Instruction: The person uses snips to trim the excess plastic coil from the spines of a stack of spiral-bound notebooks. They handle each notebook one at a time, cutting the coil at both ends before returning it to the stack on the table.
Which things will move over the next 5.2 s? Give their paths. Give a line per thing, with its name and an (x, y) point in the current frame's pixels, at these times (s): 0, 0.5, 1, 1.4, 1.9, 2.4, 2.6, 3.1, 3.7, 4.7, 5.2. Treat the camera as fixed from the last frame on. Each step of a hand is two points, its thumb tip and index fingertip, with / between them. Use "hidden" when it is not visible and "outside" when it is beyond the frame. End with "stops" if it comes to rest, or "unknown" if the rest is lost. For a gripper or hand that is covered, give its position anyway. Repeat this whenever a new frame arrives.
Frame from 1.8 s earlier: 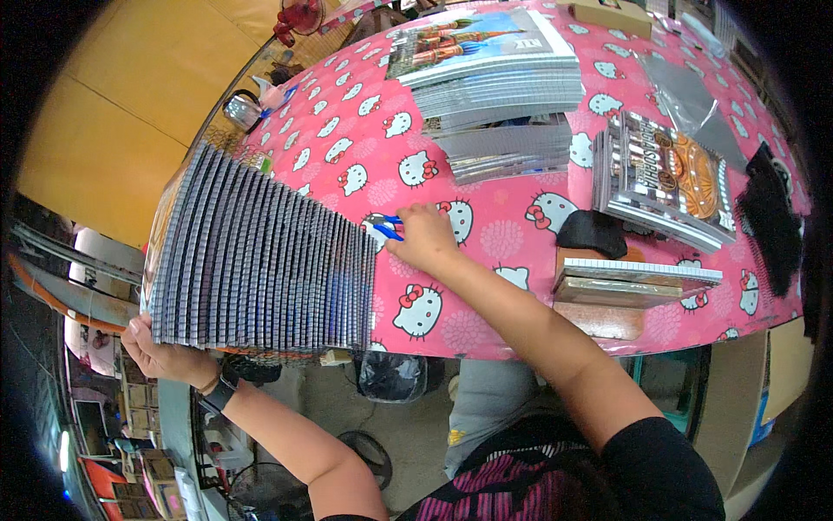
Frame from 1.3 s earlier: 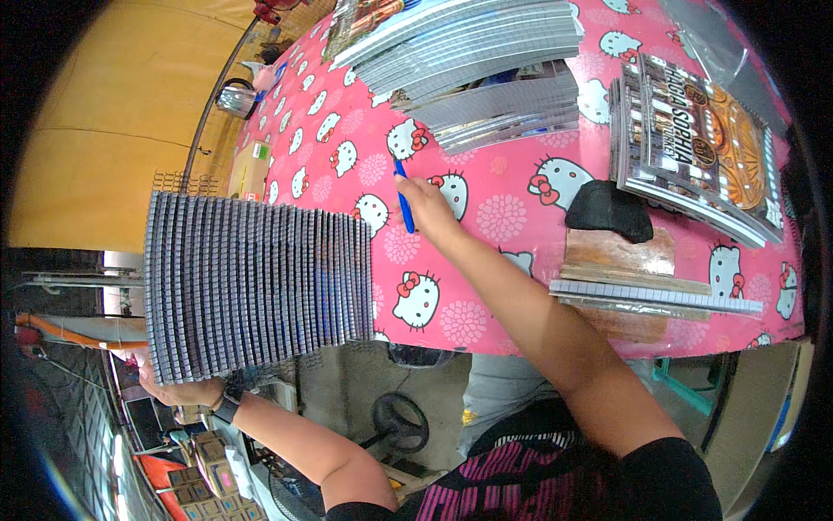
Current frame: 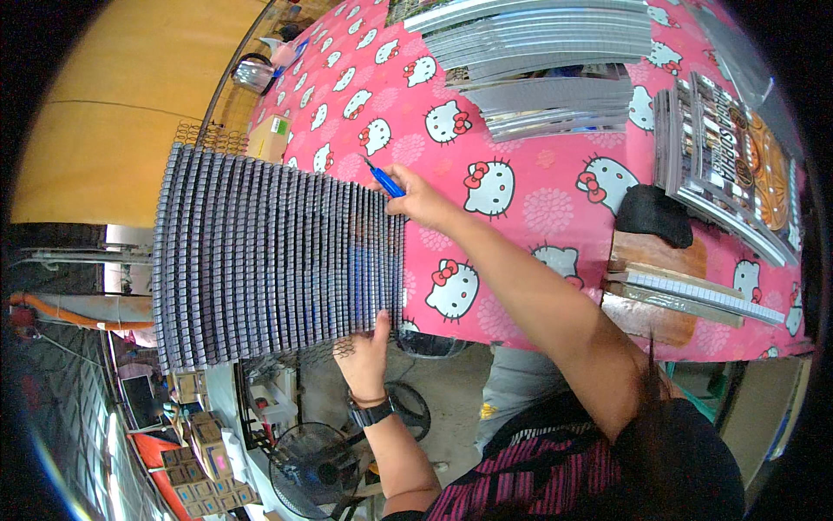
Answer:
blue-handled snips: (384, 180) (396, 181) (396, 182) (446, 168) (387, 167) (246, 125) (244, 124) (252, 126) (266, 127) (274, 138) (285, 141)
tall stack of spiral-bound notebooks: (273, 258) (275, 253) (273, 243) (279, 237) (273, 251) stops
left hand: (388, 311)/(368, 330) (393, 318)/(381, 326) (394, 313)/(381, 327) (401, 327)/(390, 334) (167, 431)/(170, 414) (212, 105)/(221, 121) (224, 103)/(227, 129) (230, 119)/(240, 132) (229, 119)/(240, 129) (232, 128)/(247, 133) (240, 132)/(246, 134)
right hand: (387, 209)/(375, 179) (405, 209)/(389, 185) (390, 208)/(386, 184) (426, 166)/(424, 159) (394, 191)/(405, 163) (273, 136)/(263, 101) (272, 134)/(260, 99) (275, 133)/(272, 111) (277, 142)/(284, 113) (298, 149)/(287, 119) (295, 155)/(298, 119)

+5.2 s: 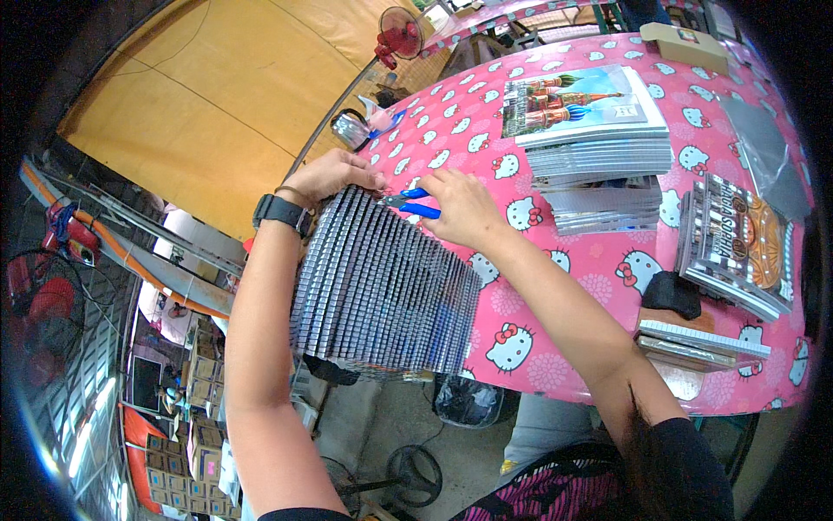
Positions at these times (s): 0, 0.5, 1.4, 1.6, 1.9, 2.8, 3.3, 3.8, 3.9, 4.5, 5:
blue-handled snips: (411, 202) (407, 205) (421, 208) (421, 208) (431, 213) (545, 250) (543, 252) (535, 247) (552, 249) (420, 201) (385, 181)
left hand: (379, 183)/(380, 186) (383, 189)/(382, 190) (392, 194)/(388, 192) (389, 194)/(384, 191) (387, 194)/(386, 189) (461, 331)/(471, 304) (475, 394)/(481, 404) (417, 425)/(419, 421) (409, 422)/(410, 418) (275, 206)/(288, 184) (354, 202)/(359, 179)
right hand: (417, 215)/(425, 189) (414, 218)/(421, 195) (429, 219)/(435, 202) (430, 218)/(435, 201) (441, 221)/(449, 211) (526, 262)/(522, 256) (535, 252)/(528, 248) (532, 244)/(523, 243) (543, 239)/(531, 240) (417, 226)/(416, 187) (391, 200)/(388, 167)

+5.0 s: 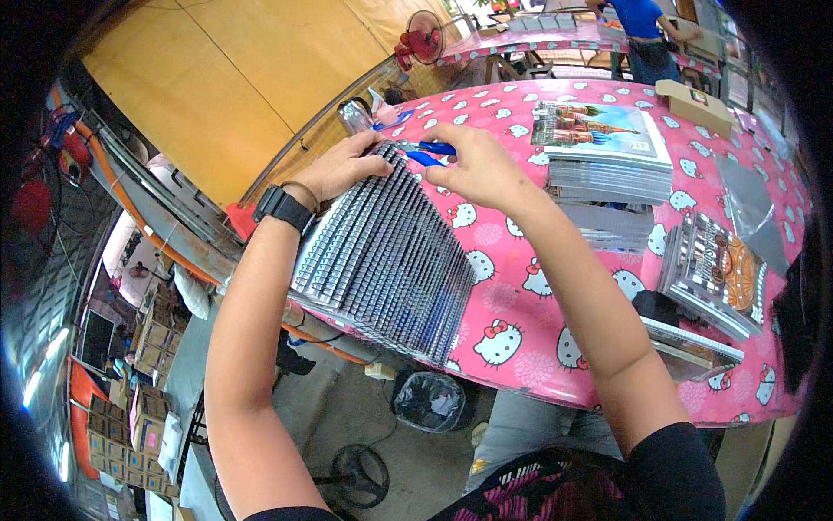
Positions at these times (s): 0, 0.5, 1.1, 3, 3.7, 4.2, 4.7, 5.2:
blue-handled snips: (424, 152) (419, 165) (417, 158) (430, 199) (445, 196) (436, 181) (429, 183) (440, 188)
right hand: (428, 171)/(428, 142) (416, 169)/(425, 159) (422, 178)/(434, 150) (414, 168)/(411, 188) (426, 179)/(431, 177) (436, 192)/(449, 175) (425, 189)/(433, 185) (440, 199)/(449, 183)

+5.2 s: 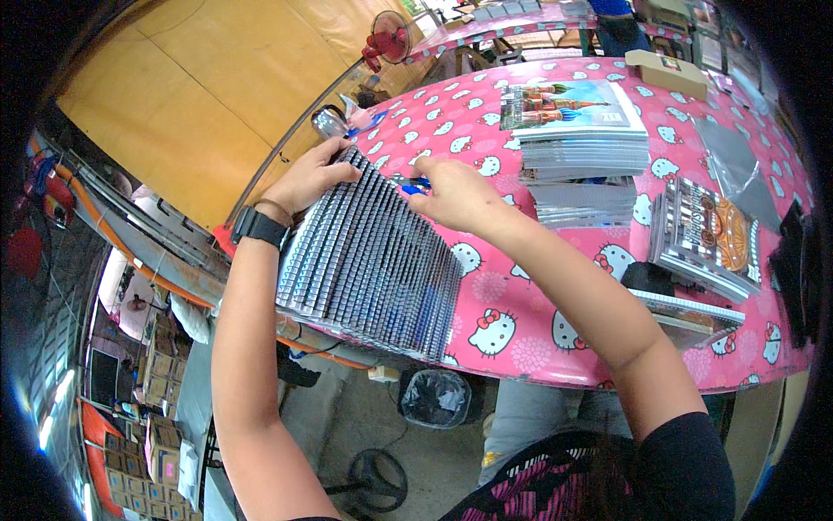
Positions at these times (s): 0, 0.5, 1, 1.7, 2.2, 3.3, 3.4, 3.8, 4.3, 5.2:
blue-handled snips: (414, 186) (421, 214) (422, 193) (426, 224) (520, 290) (394, 305) (391, 305) (396, 306) (398, 312) (410, 316)
left hand: (355, 173)/(358, 156) (357, 174)/(359, 154) (357, 174)/(358, 152) (357, 174)/(359, 155) (224, 128)/(241, 112) (351, 333)/(341, 322) (349, 335)/(341, 323) (340, 339)/(340, 326) (336, 338)/(352, 333) (332, 337)/(353, 338)
right hand: (414, 197)/(423, 180) (400, 190)/(403, 194) (417, 200)/(423, 184) (413, 190)/(406, 205) (519, 280)/(510, 290) (420, 318)/(405, 286) (419, 314)/(400, 283) (422, 315)/(411, 290) (425, 320)/(405, 288) (431, 323)/(425, 301)

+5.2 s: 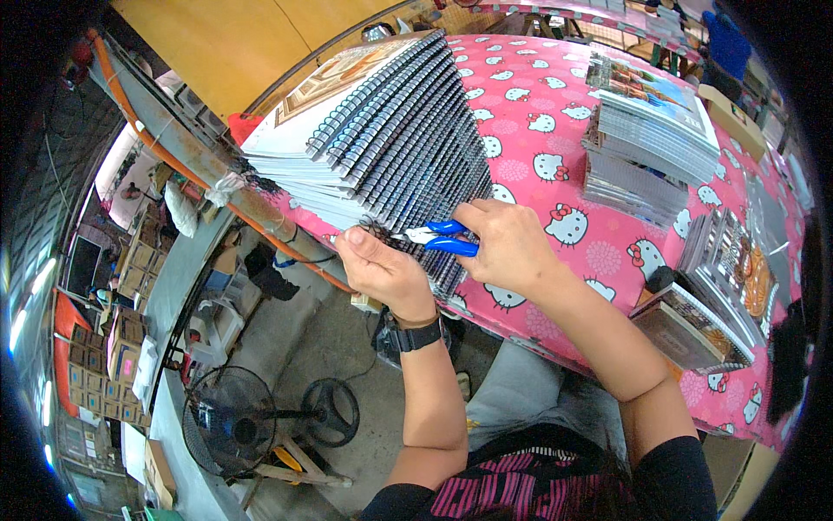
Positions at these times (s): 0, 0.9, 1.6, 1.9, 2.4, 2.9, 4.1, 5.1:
blue-handled snips: (441, 236) (444, 244) (476, 242) (524, 261) (486, 252) (447, 253) (457, 261) (459, 267)
bunch of black coil offcuts: (377, 234) (378, 236) (349, 264) hidden hidden hidden hidden hidden
left hand: (350, 232)/(371, 242) (350, 233)/(369, 244) (307, 261)/(343, 259) (328, 307)/(345, 313) (375, 288)/(372, 276) (390, 265)/(388, 251) (370, 253)/(390, 258) (365, 256)/(388, 250)
right hand: (462, 250)/(464, 224) (464, 259)/(464, 228) (485, 261)/(487, 241) (517, 279)/(521, 261) (497, 272)/(498, 249) (465, 268)/(467, 237) (472, 275)/(476, 251) (471, 277)/(478, 251)

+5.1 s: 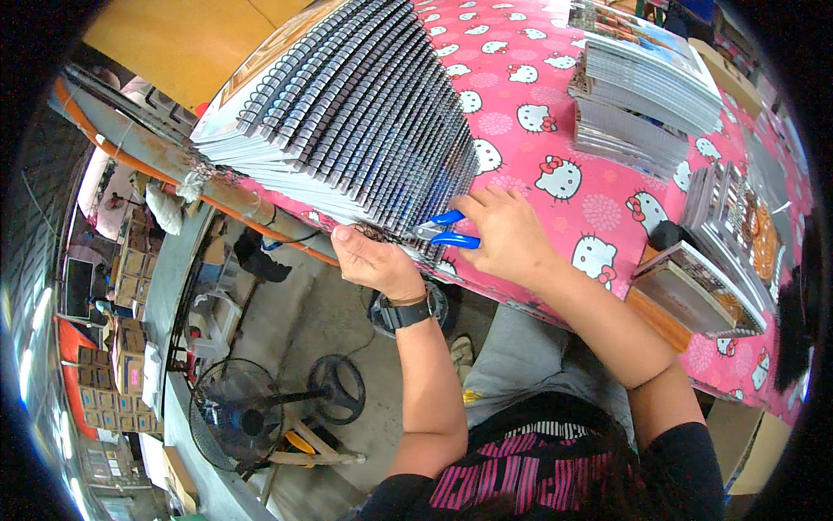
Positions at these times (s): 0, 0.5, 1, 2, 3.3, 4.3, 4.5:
blue-handled snips: (444, 231) (443, 234) (479, 222) (460, 241) (547, 266) (534, 281) (503, 241)
bunch of black coil offcuts: (374, 234) (374, 235) (360, 251) hidden hidden hidden hidden
left hand: (336, 231)/(363, 220) (333, 230)/(363, 221) (320, 247)/(354, 244) (407, 258)/(386, 248) (377, 303)/(364, 297) (426, 303)/(419, 293) (280, 261)/(268, 236)
right hand: (458, 241)/(463, 212) (459, 243)/(465, 212) (480, 239)/(483, 220) (470, 258)/(473, 232) (543, 258)/(523, 249) (529, 294)/(510, 272) (498, 276)/(490, 224)

